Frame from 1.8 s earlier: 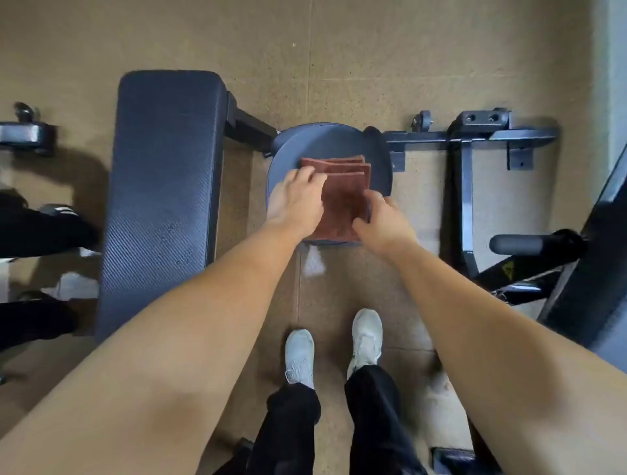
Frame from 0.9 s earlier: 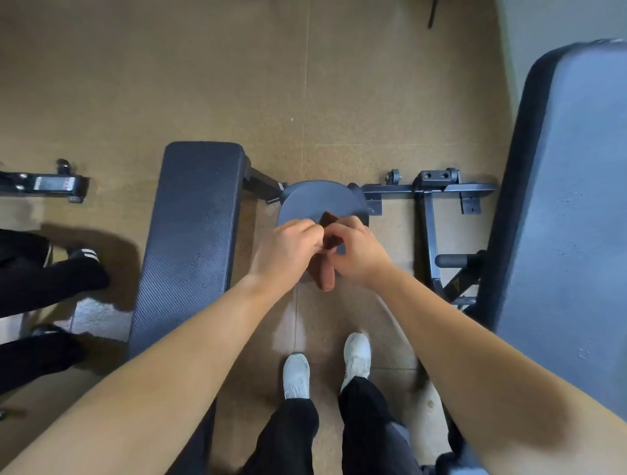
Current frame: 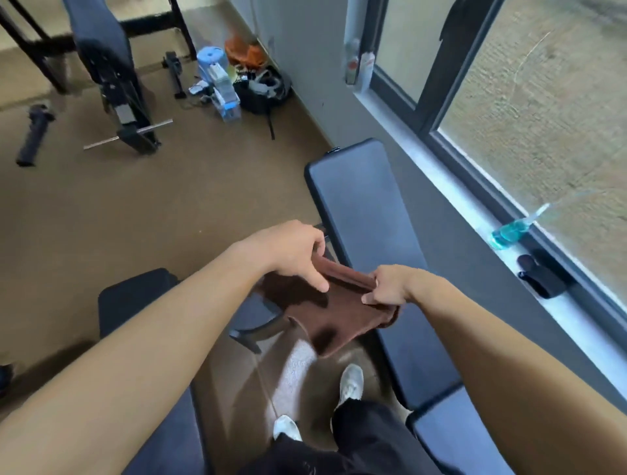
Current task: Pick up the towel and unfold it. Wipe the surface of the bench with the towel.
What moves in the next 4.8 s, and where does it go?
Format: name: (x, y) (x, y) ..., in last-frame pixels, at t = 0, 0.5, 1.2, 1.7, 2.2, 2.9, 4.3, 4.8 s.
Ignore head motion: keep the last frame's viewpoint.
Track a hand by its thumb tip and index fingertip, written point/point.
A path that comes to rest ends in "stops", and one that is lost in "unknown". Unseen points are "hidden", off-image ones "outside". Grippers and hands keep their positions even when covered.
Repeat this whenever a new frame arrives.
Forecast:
brown towel: (333, 306) (390, 211) (360, 158) (350, 165) (360, 162) (363, 176) (366, 223) (388, 232)
left hand: (329, 286)/(318, 258) (366, 205)/(361, 196) (327, 160)/(324, 145) (342, 167)/(342, 152) (350, 167)/(354, 149) (356, 188)/(359, 167) (356, 228)/(361, 210) (378, 243)/(384, 222)
right hand: (362, 299)/(369, 296) (422, 195)/(430, 198) (389, 144)/(384, 134) (346, 157)/(350, 138) (357, 158)/(367, 144) (362, 178)/(370, 161) (362, 228)/(372, 208) (385, 235)/(395, 219)

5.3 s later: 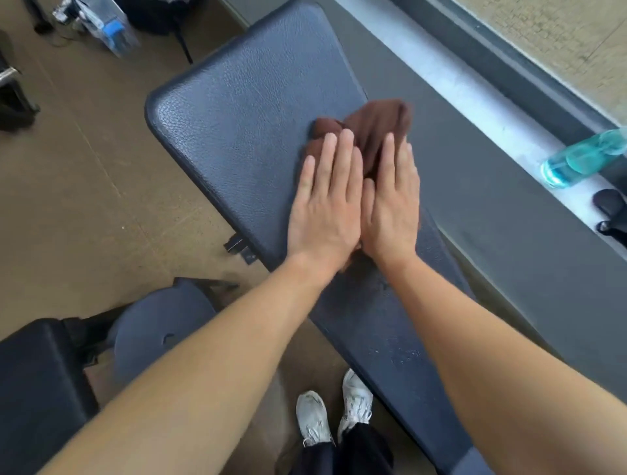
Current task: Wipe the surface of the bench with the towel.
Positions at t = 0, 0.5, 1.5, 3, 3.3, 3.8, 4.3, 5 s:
brown towel: (364, 171) (298, 120) (431, 306) (407, 290) (443, 317) (445, 336) (452, 420) (462, 432)
left hand: (357, 186)/(349, 146) (280, 131)/(284, 86) (421, 329)/(429, 293) (396, 311)/(397, 271) (445, 341)/(437, 310) (428, 349)/(435, 319) (436, 443)/(445, 414) (444, 445)/(459, 419)
right hand: (371, 179)/(390, 140) (300, 123)/(313, 72) (423, 314)/(445, 284) (412, 286)/(416, 249) (449, 328)/(461, 295) (458, 339)/(469, 308) (442, 433)/(463, 405) (447, 441)/(470, 420)

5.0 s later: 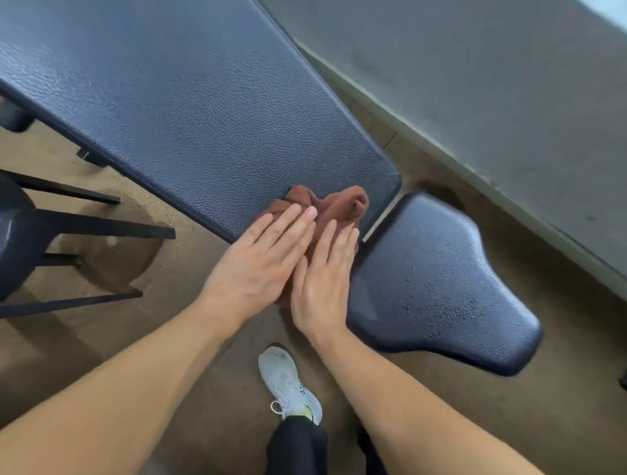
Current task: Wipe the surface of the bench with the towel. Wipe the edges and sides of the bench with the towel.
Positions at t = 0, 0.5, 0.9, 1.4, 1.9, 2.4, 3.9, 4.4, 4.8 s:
brown towel: (318, 235) (369, 180) (312, 211) (439, 278) (459, 319) (415, 239) hidden outside outside
left hand: (288, 251)/(304, 214) (359, 194)/(358, 158) (283, 230)/(296, 215) (413, 315)/(410, 279) (424, 362)/(434, 323) (399, 257)/(390, 231) unknown
right hand: (306, 255)/(336, 226) (365, 190)/(395, 165) (325, 242)/(319, 194) (429, 295)/(420, 260) (455, 345)/(442, 307) (417, 246)/(403, 217) unknown

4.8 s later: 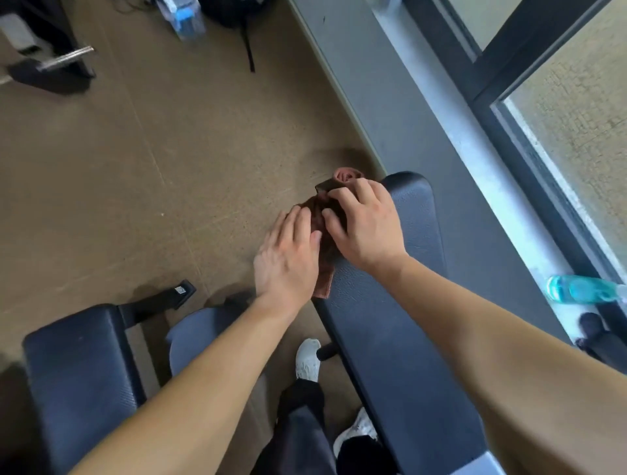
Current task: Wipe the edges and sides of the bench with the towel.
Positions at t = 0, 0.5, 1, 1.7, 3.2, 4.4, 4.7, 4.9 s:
brown towel: (323, 223) (389, 190) (424, 201) (424, 197) (448, 296) (462, 355) (461, 367) (468, 386)
left hand: (313, 233)/(301, 214) (407, 177)/(392, 180) (445, 177)/(422, 183) (446, 213)/(422, 217) (471, 315)/(450, 312) (476, 366)/(460, 363) (478, 377)/(464, 374) (492, 396)/(476, 390)
right hand: (332, 207)/(339, 200) (424, 161)/(414, 178) (447, 195)/(430, 208) (459, 232)/(439, 239) (469, 336)/(454, 324) (486, 389)/(468, 377) (486, 392)/(470, 380) (492, 408)/(475, 395)

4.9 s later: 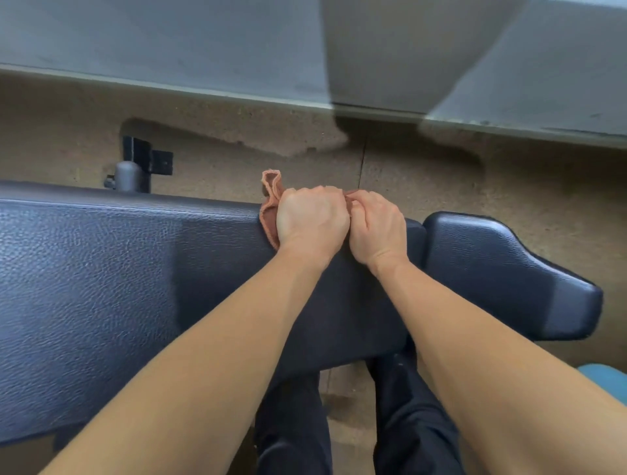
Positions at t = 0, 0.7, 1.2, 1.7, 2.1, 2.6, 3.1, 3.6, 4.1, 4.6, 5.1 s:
brown towel: (312, 211) (362, 218) (329, 215) (391, 219) (414, 280) (403, 293) (348, 382) hidden outside outside outside
left hand: (336, 190)/(324, 202) (385, 207)/(383, 213) (344, 216)/(336, 221) (432, 216)/(418, 214) (426, 298)/(410, 288) (414, 326)/(414, 315) (282, 373)/(294, 359) unknown
right hand: (357, 199)/(344, 202) (407, 203)/(394, 211) (382, 203)/(368, 211) (441, 227)/(422, 241) (427, 312)/(412, 316) (424, 332)/(410, 331) (368, 381)/(364, 395) unknown

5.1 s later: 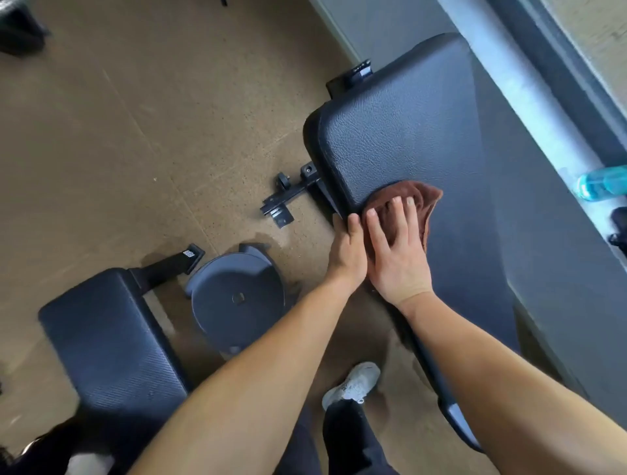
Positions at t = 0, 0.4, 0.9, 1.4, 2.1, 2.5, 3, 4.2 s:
brown towel: (400, 220) (375, 161) (414, 260) (420, 284) (427, 312) (431, 304) (447, 354) (453, 378)
left hand: (349, 210)/(342, 216) (320, 169)/(321, 165) (373, 254)/(366, 254) (391, 300)/(389, 287) (402, 323)/(398, 317) (401, 318)/(396, 315) (419, 362)/(415, 361) (432, 388)/(426, 378)
right hand: (367, 238)/(372, 207) (341, 185)/(342, 148) (387, 275)/(387, 252) (398, 298)/(402, 276) (404, 323)/(410, 307) (409, 318)/(415, 296) (430, 362)/(437, 347) (441, 393)/(439, 386)

